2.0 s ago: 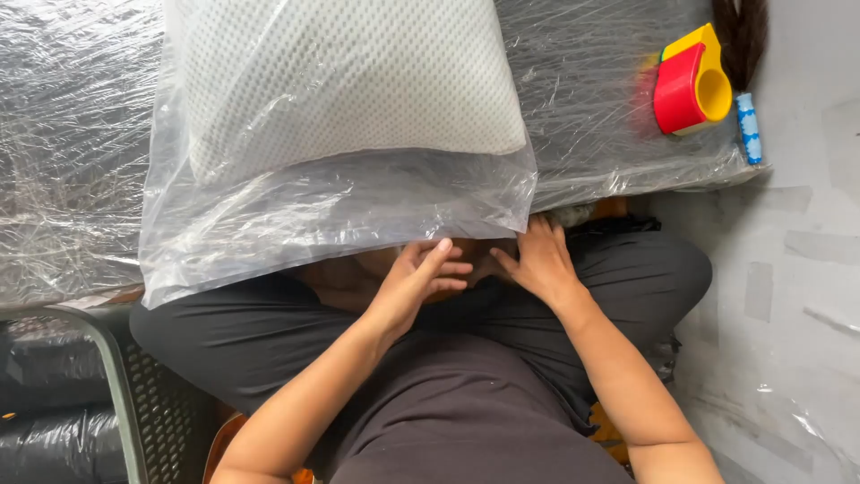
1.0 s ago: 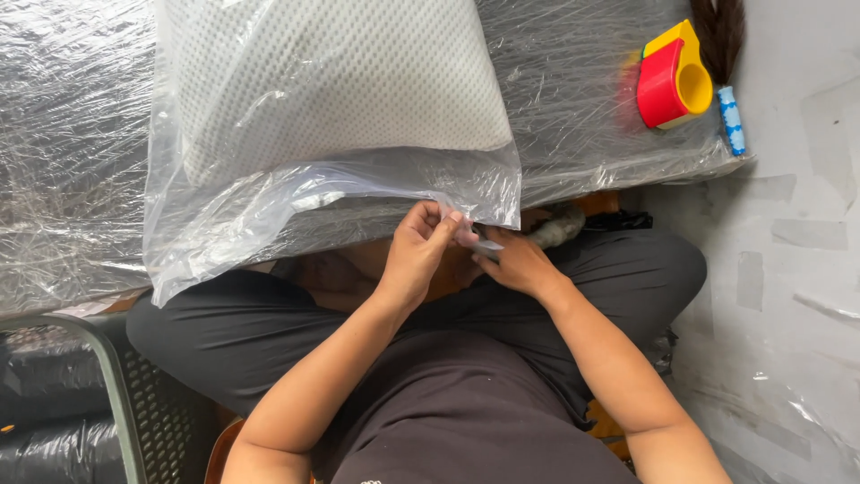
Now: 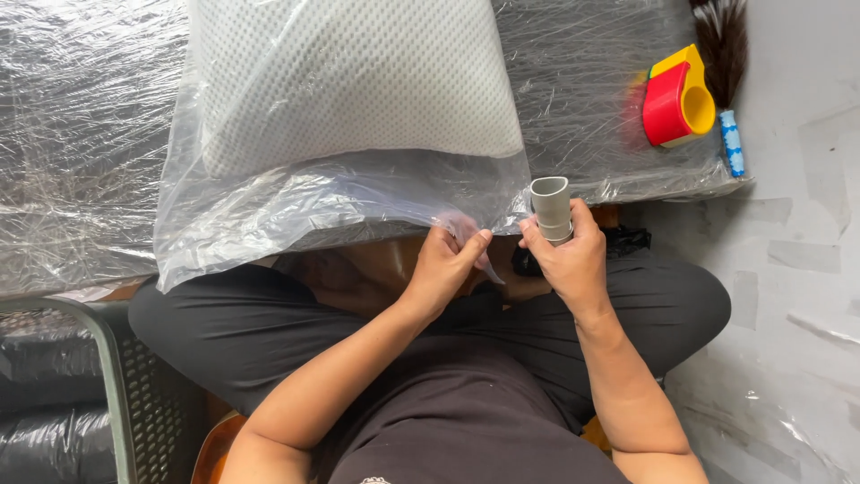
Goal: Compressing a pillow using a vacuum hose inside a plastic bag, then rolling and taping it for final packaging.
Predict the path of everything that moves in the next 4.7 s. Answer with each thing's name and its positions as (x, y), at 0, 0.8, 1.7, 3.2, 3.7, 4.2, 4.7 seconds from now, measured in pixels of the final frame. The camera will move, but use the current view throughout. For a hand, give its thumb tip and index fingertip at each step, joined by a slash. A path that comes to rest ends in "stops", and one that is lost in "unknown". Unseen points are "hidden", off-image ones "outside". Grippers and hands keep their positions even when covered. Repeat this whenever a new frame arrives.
grey vacuum hose with nozzle: (552, 215) (552, 207) (548, 202) (528, 236) (525, 232) stops
left hand: (490, 228)/(481, 236) (510, 237)/(501, 235) (506, 225)/(494, 226) (500, 222)/(499, 228) (502, 228)/(503, 227) (500, 227)/(494, 234) (501, 226)/(489, 243)
right hand: (519, 224)/(542, 220) (522, 213)/(550, 200) (517, 209)/(550, 198) (531, 242)/(530, 195) (526, 236)/(528, 199) (518, 235)/(527, 202) (517, 236)/(534, 199)

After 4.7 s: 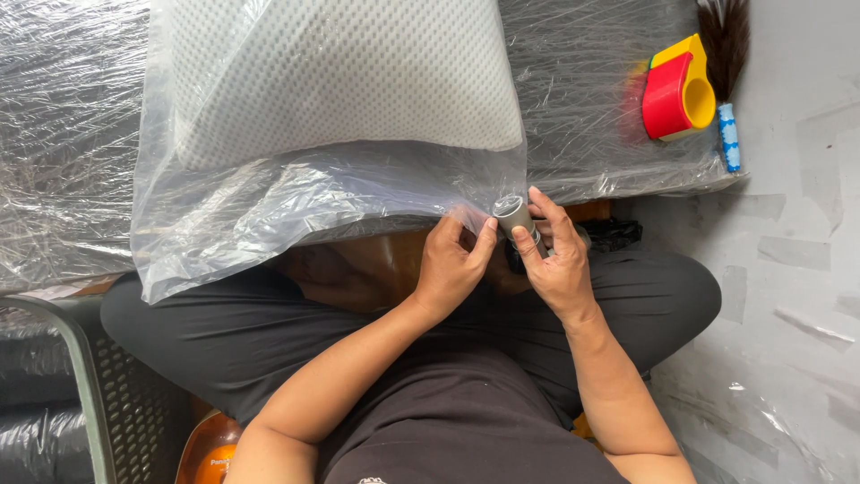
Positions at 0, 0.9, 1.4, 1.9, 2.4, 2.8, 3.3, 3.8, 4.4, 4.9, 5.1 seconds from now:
grey vacuum hose with nozzle: (517, 223) (517, 223) (517, 223) (518, 222) (520, 222) (524, 227) (510, 220) (491, 218) (489, 219) (485, 219) (483, 215)
left hand: (498, 221)/(485, 237) (504, 228)/(489, 245) (505, 227)/(490, 243) (500, 234)/(505, 217) (500, 213)/(496, 227) (509, 224)/(506, 237) (503, 220)/(495, 227) (485, 232)/(476, 234) (485, 239)/(478, 242) (468, 229)/(471, 210) (468, 226)/(474, 210)
right hand: (513, 230)/(531, 193) (513, 225)/(525, 196) (516, 226)/(530, 204) (519, 221)/(533, 204) (513, 217)/(528, 193) (509, 215)/(527, 201) (521, 214)/(522, 190) (480, 236)/(499, 210) (511, 208)/(517, 219) (504, 215)/(512, 223) (501, 216)/(509, 225)

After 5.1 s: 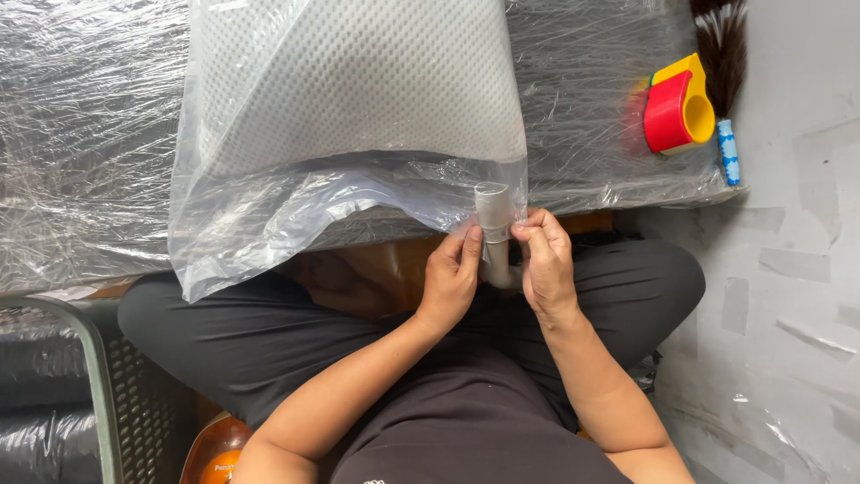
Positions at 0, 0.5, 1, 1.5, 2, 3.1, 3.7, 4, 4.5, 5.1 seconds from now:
white pillow in clear plastic bag: (352, 117) (358, 115) (359, 114) (353, 115) (356, 111) (362, 104) (360, 104) (363, 98) (364, 77) (360, 40)
grey vacuum hose with nozzle: (493, 225) (493, 220) (487, 211) (496, 207) (494, 209) (495, 205) stops
left hand: (479, 235)/(485, 220) (479, 235)/(490, 230) (491, 227)/(473, 215) (512, 222)/(494, 218) (512, 225)/(500, 236) (511, 228)/(510, 247) (521, 232)/(499, 223) (479, 241)/(451, 232) (454, 291)/(449, 282) (140, 318)/(166, 314)
right hand: (511, 226)/(519, 234) (510, 233)/(518, 243) (500, 234)/(509, 241) (506, 239)/(518, 244) (510, 194)/(476, 186) (468, 215)/(472, 209) (456, 207)/(461, 199) (467, 193)/(481, 203) (458, 192)/(478, 201) (465, 201)/(485, 209)

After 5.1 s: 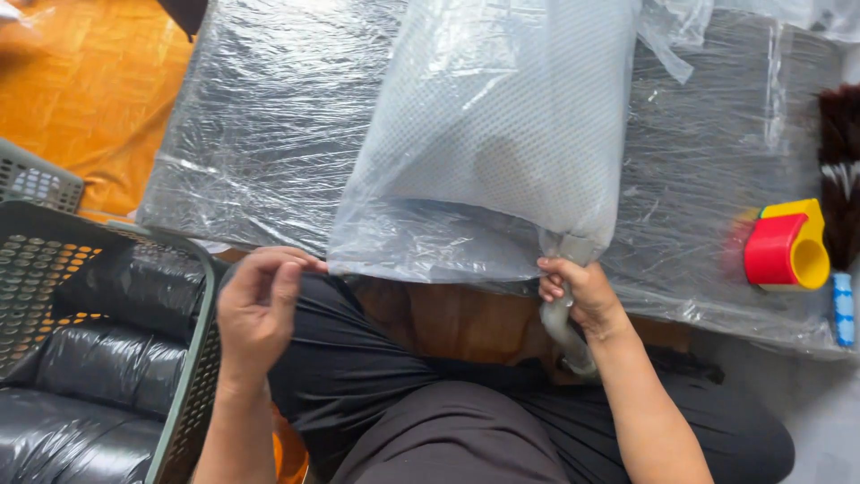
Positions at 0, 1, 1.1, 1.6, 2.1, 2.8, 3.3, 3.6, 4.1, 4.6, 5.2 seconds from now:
white pillow in clear plastic bag: (490, 121) (507, 169) (505, 173) (505, 179) (479, 182) (515, 113) (518, 100) (521, 95) (516, 100) (512, 105) (520, 105)
grey vacuum hose with nozzle: (570, 269) (608, 281) (605, 281) (602, 268) (577, 266) (572, 256) (573, 247) (572, 245) (569, 246) stops
left hand: (296, 263)/(309, 268) outside outside outside outside (256, 421)/(229, 441) (444, 120)/(388, 100) (449, 124)/(396, 105) (449, 129)/(399, 107) (447, 131)/(400, 110) (563, 56)/outside
right hand: (542, 264)/(559, 275) (598, 225)/(615, 239) (598, 221)/(612, 235) (617, 213)/(603, 214) (580, 211)/(575, 216) (563, 243)/(573, 252) (546, 235)/(566, 248) (546, 237)/(563, 249) (544, 241)/(560, 251) stops

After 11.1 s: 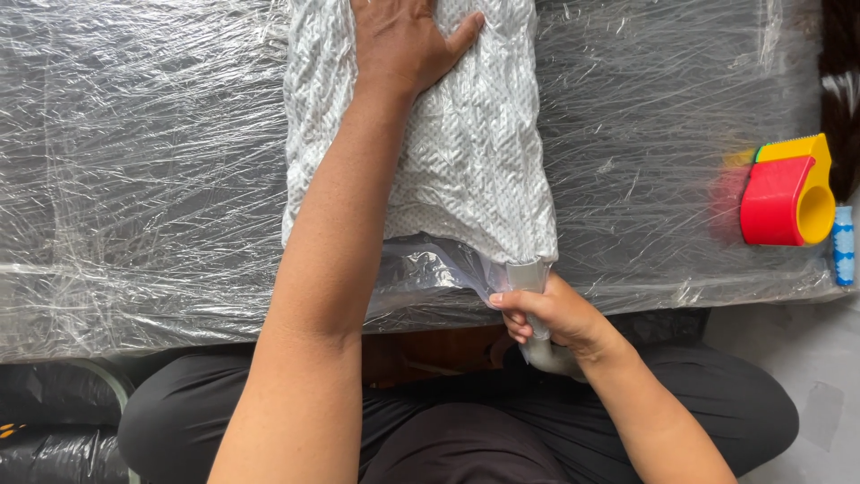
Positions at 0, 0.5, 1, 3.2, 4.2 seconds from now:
white pillow in clear plastic bag: (425, 137) (427, 136) (427, 133) (430, 121) (421, 116)

